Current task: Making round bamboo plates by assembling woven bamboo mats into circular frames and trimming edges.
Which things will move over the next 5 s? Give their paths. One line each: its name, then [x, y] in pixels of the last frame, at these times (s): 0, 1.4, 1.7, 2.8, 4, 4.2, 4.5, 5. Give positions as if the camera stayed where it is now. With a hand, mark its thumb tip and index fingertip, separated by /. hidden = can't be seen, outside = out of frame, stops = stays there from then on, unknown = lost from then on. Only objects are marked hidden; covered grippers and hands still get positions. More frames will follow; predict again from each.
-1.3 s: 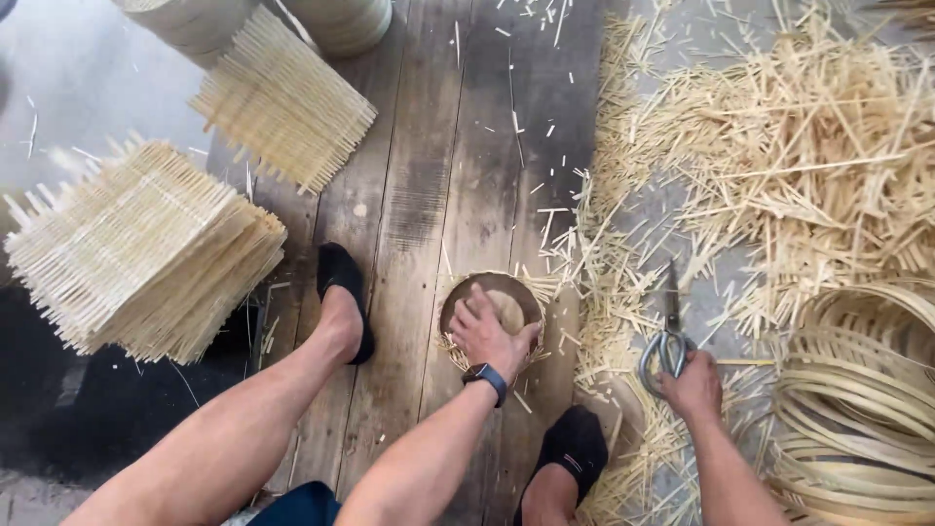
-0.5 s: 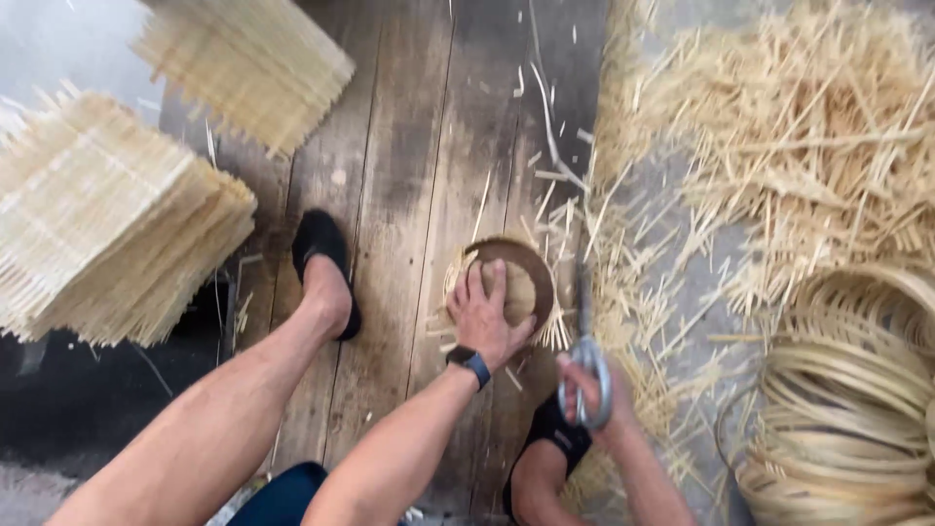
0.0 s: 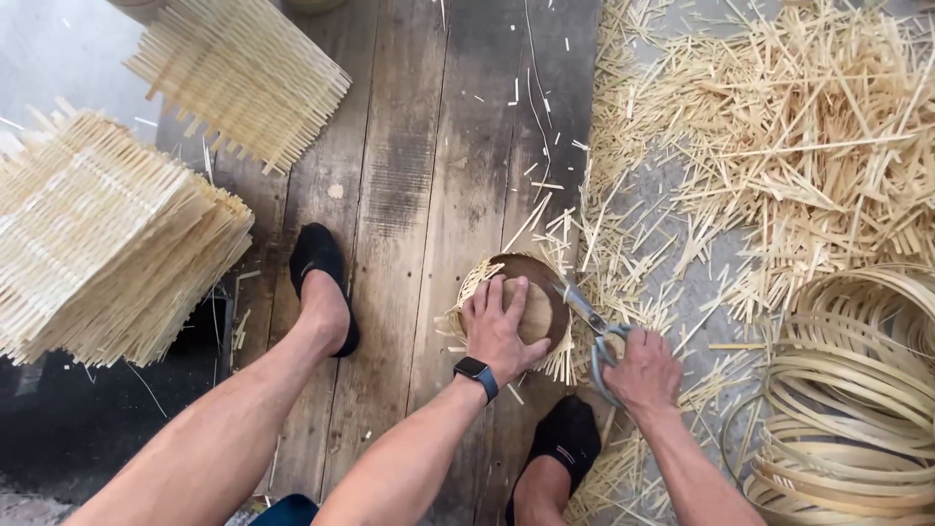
large metal scissors: [596, 323] [603, 317] [603, 312] [592, 307] [585, 302] [600, 310] [600, 313] [625, 310]
round wooden mold: [519, 304] [521, 309] [522, 312] [521, 324] stops
left hand: [544, 345]/[524, 277] [551, 340]/[509, 272] [545, 341]/[524, 278] [524, 361]/[535, 292] [539, 354]/[530, 283] [549, 355]/[517, 281] [537, 359]/[530, 281] [525, 370]/[545, 296]
right hand: [602, 344]/[628, 345] [630, 335]/[641, 332] [631, 331]/[644, 334] [606, 332]/[627, 328] [614, 319]/[628, 314] [628, 328]/[641, 325] [625, 332]/[642, 335] [636, 335]/[657, 343]

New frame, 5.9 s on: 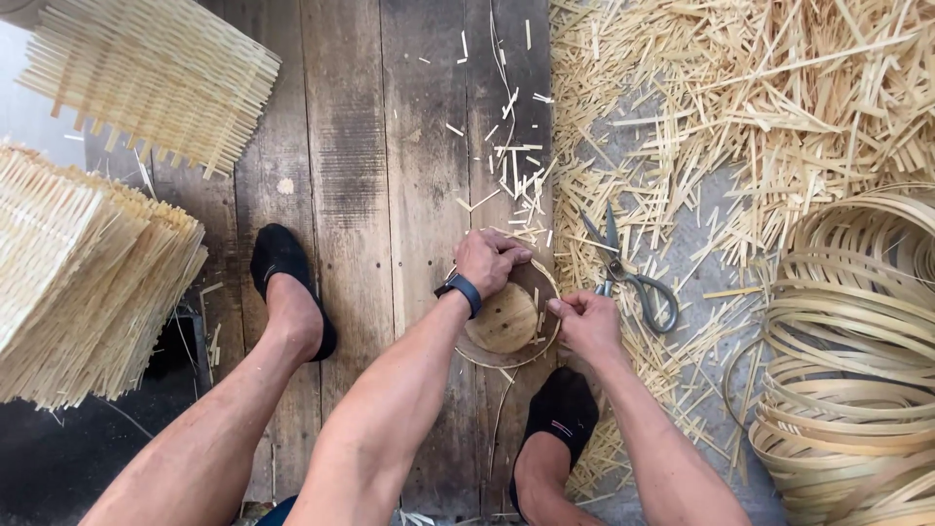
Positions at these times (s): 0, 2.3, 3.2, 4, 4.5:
round wooden mold: [504, 313] hidden [540, 308] hidden hidden
round woven bamboo plate: [504, 310] [349, 17] outside hidden hidden
woven bamboo mat: [153, 80] [153, 80] [402, 202] [483, 304] [472, 304]
left hand: [527, 252]/[522, 246] [322, 159]/[317, 152] [307, 225]/[307, 215] [422, 299]/[406, 284] [422, 304]/[410, 279]

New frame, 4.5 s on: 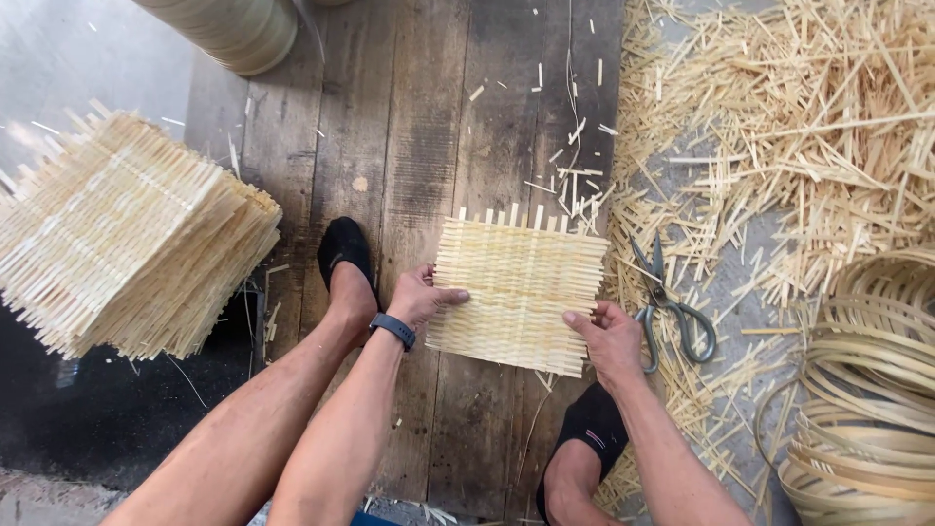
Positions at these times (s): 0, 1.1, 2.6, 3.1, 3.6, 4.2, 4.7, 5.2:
thin bamboo hoop: hidden outside [678, 438] [644, 452] [590, 305] [541, 285] [527, 293] [526, 300]
left hand: [466, 294]/[454, 272] [450, 251]/[420, 227] [633, 302]/[639, 332] [592, 283]/[601, 351] [494, 234]/[509, 257] [465, 241]/[473, 245] [471, 281]/[464, 271] [469, 279]/[466, 272]
right hand: [568, 318]/[578, 308] outside [666, 357]/[675, 335] [610, 357]/[608, 345] [700, 251]/[679, 294] [607, 279]/[613, 274] [588, 291]/[594, 285] [588, 299]/[592, 291]

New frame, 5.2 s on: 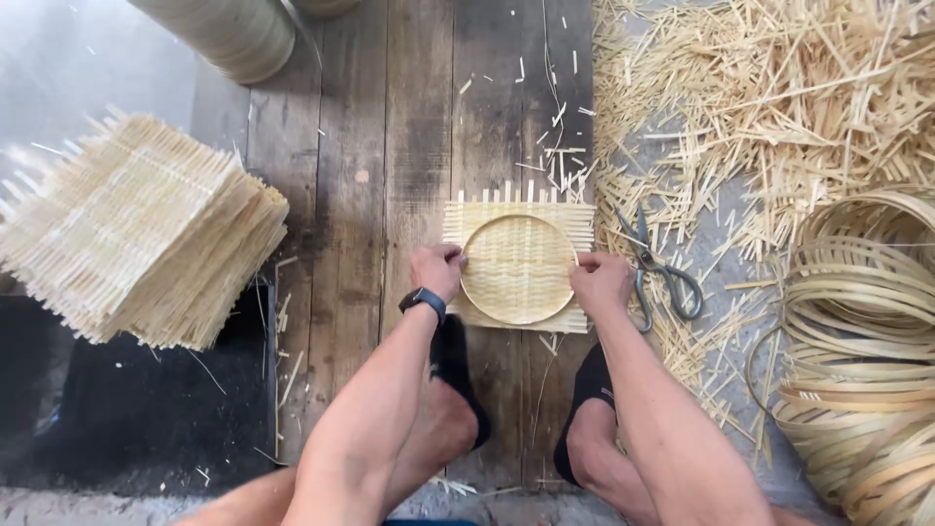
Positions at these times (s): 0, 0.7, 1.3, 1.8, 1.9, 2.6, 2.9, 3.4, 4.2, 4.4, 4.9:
large metal scissors: [646, 262] [646, 262] [646, 262] [646, 262] [646, 262] [646, 262] [646, 262] [646, 262] [646, 262] [649, 261] [684, 284]
woven bamboo mat: [519, 264] [519, 264] [517, 255] [520, 262] [525, 253] [521, 251] [523, 237] [520, 237] [539, 262] [549, 240] [560, 246]
thin bamboo hoop: [519, 269] [517, 264] [521, 263] [524, 273] [529, 265] [525, 266] [526, 250] [519, 255] [532, 263] [537, 245] [547, 258]
left hand: [463, 252]/[460, 246] [462, 255]/[455, 249] [516, 213]/[518, 196] [517, 212]/[515, 208] [519, 211]/[517, 208] [515, 204]/[517, 201] [516, 199]/[518, 196] [514, 198]/[510, 205] [496, 317]/[516, 297] [539, 265]/[516, 230] [572, 285]/[557, 214]
right hand: [576, 263]/[579, 256] [570, 263]/[580, 256] [513, 311]/[517, 308] [513, 317]/[509, 336] [513, 315]/[509, 338] [506, 317]/[503, 333] [513, 310]/[514, 322] [530, 202]/[530, 200] [660, 320]/[677, 302] [646, 313]/[675, 290] [660, 301]/[665, 310]

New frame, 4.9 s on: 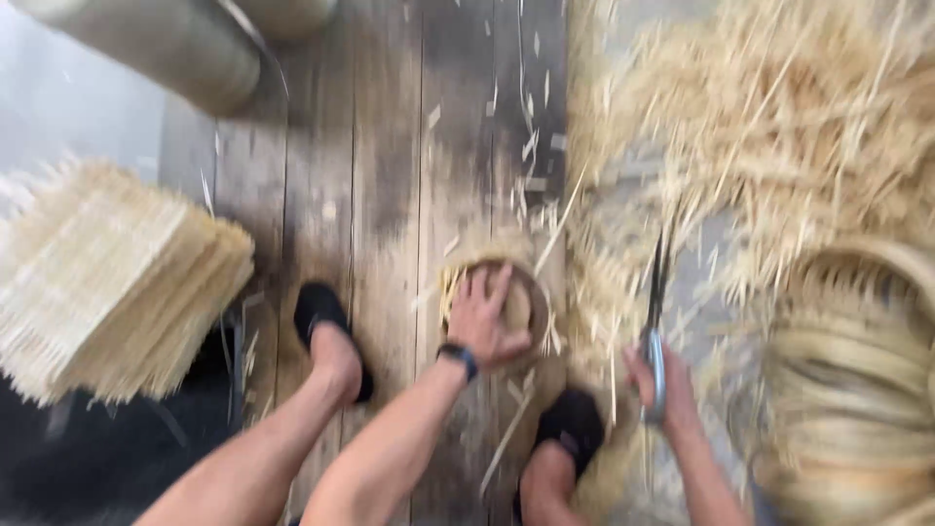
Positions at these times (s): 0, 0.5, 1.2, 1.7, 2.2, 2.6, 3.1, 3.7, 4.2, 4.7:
large metal scissors: [653, 333] [606, 345] [578, 296] [595, 296] [600, 295] [591, 294] [602, 292] [581, 289] [575, 282] [575, 290]
left hand: [528, 336]/[508, 263] [522, 339]/[505, 269] [538, 332]/[521, 270] [521, 352]/[543, 292] [521, 347]/[517, 272] [517, 351]/[523, 275] [517, 348]/[530, 282] [530, 347]/[527, 279] [508, 354]/[533, 289] [521, 337]/[509, 271]
right hand: [626, 352]/[636, 359] [580, 356]/[592, 364] [589, 316]/[619, 304] [617, 312]/[632, 306] [629, 312]/[639, 308] [616, 308]/[628, 302] [611, 309]/[635, 304] [601, 314]/[621, 296] [592, 296]/[612, 287] [606, 303]/[615, 294]

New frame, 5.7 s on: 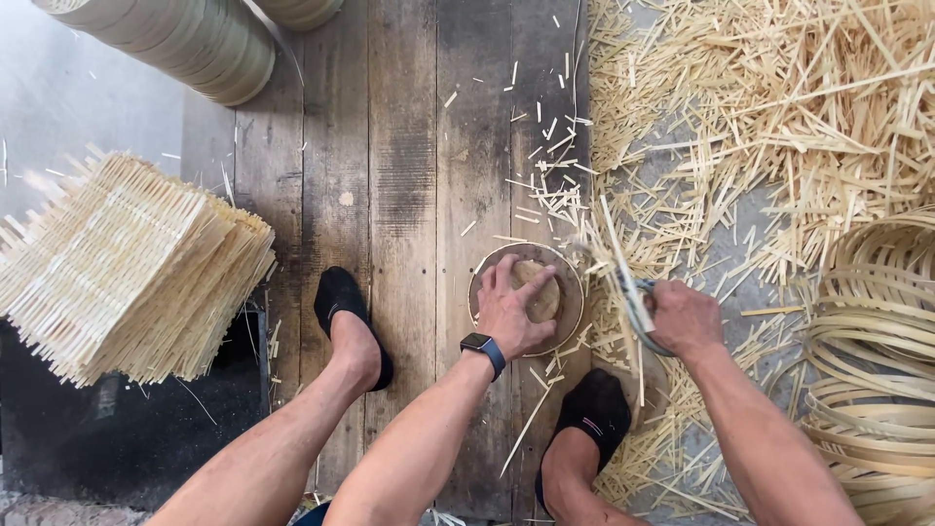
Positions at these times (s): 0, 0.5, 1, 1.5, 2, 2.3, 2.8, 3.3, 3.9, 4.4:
large metal scissors: [628, 286] [686, 279] stops
round wooden mold: [526, 298] [535, 312] [535, 312] [540, 319] [539, 308] [540, 301] [565, 329] [620, 328] [580, 347] [515, 304]
woven bamboo mat: [526, 298] [536, 312] [538, 310] [544, 321] [542, 311] [540, 304] [560, 302] [488, 305] outside outside
thin bamboo hoop: [526, 298] [536, 312] [538, 310] [544, 321] [542, 311] [540, 304] [560, 302] [488, 305] outside outside
left hand: [550, 330]/[553, 271] [528, 259]/[516, 242] [552, 257]/[542, 254] [495, 306]/[492, 305] [512, 335]/[516, 330] [504, 330]/[506, 323] [542, 295]/[549, 284] [442, 315]/[443, 322] [515, 295]/[517, 306] [290, 242]/[256, 202]
right hand: [644, 300]/[660, 309] [642, 324]/[663, 313] [588, 305]/[594, 309] [594, 331]/[593, 327] [577, 337]/[572, 346] [586, 333]/[582, 341] [545, 340]/[577, 314] [648, 355]/[630, 312] [620, 363]/[605, 315] [552, 340]/[545, 335]

